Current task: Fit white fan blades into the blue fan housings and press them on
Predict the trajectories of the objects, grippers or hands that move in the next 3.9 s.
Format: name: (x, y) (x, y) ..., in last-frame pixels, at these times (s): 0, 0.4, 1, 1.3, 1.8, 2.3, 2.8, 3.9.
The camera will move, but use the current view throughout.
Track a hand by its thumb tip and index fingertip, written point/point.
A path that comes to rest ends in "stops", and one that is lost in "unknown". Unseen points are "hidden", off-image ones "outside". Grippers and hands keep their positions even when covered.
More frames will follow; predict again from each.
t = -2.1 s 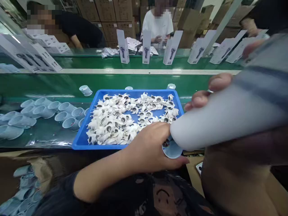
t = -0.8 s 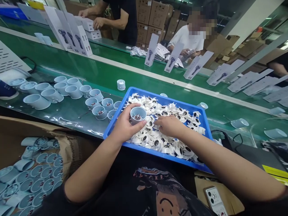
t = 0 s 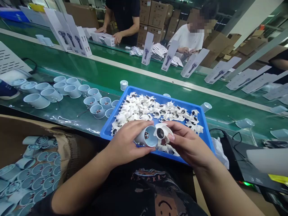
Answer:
blue fan housing: (148, 136) (143, 129) (153, 132) (163, 142) (169, 148) (167, 146) (135, 121) (146, 138)
white fan blade: (162, 133) (180, 142) (203, 155) (201, 151) (194, 151) (189, 147) hidden hidden
left hand: (154, 148)/(156, 125) (147, 136)/(144, 118) (152, 140)/(149, 121) (158, 152)/(160, 131) (159, 153)/(171, 140) (159, 154)/(163, 136) (139, 128)/(131, 111) (150, 145)/(151, 127)

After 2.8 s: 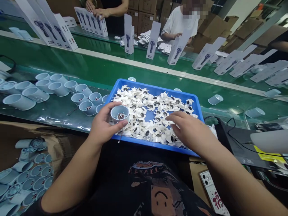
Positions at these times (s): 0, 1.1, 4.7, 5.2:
blue fan housing: (120, 115) (137, 131) (124, 77) (124, 77)
blue fan housing: hidden hidden (207, 158) (156, 126)
left hand: (128, 121)/(120, 105) (141, 138)/(140, 120) (232, 176)/(212, 151) (166, 140)/(164, 117)
right hand: (173, 124)/(166, 120) (153, 128)/(151, 127) unknown

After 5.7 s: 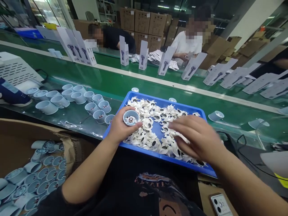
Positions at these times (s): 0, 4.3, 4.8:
white dispenser bottle: (277, 163) hidden outside
blue fan housing: (131, 119) (133, 90) (133, 90)
blue fan housing: hidden (217, 178) (198, 166)
left hand: (143, 122)/(135, 111) outside/(228, 173) (209, 189)/(206, 150)

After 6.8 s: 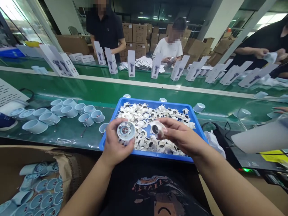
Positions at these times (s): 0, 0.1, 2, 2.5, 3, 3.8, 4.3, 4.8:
white dispenser bottle: (261, 137) (261, 137) hidden hidden outside hidden hidden (253, 139)
blue fan housing: (126, 131) (138, 137) (99, 94) (113, 95) stops
blue fan housing: hidden hidden hidden (96, 88) (187, 126) (235, 160) (176, 137) (125, 121)
white fan blade: (157, 129) (163, 131) hidden hidden hidden hidden hidden hidden
left hand: (134, 137)/(125, 121) (141, 142)/(138, 126) (100, 100)/(98, 99) (102, 96)/(91, 86) (167, 131)/(167, 114) (224, 174)/(212, 150) (174, 147)/(170, 127) (135, 123)/(126, 113)
right hand: (158, 130)/(154, 126) (166, 132)/(159, 130) unknown

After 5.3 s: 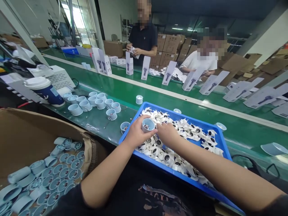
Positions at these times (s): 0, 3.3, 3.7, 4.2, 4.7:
blue fan housing: (148, 125) (144, 99) stops
blue fan housing: hidden (199, 145) (241, 186) (209, 161) (149, 124)
left hand: (156, 130)/(151, 119) (202, 158)/(210, 138) (264, 206)/(248, 184) (220, 178)/(217, 152) (152, 131)/(149, 114)
right hand: (158, 135)/(159, 134) outside unknown

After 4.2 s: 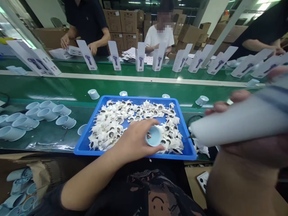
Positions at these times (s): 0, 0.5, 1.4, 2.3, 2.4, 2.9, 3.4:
white dispenser bottle: (245, 119) (220, 131) stops
blue fan housing: (153, 136) (95, 122) (80, 135) (94, 129) (95, 128) (106, 135) (113, 145)
white fan blade: hidden hidden hidden hidden hidden (121, 127) (110, 146)
left hand: (162, 147)/(159, 126) (102, 128)/(90, 112) (94, 140)/(76, 123) (101, 133)/(92, 118) (104, 132)/(93, 117) (115, 139)/(107, 122) (119, 146)/(116, 134)
right hand: outside/(264, 67) (149, 128)/(150, 117) (121, 130)/(121, 128) (129, 121)/(130, 118) (130, 122)/(130, 119) (126, 127)/(120, 122) (118, 146)/(108, 142)

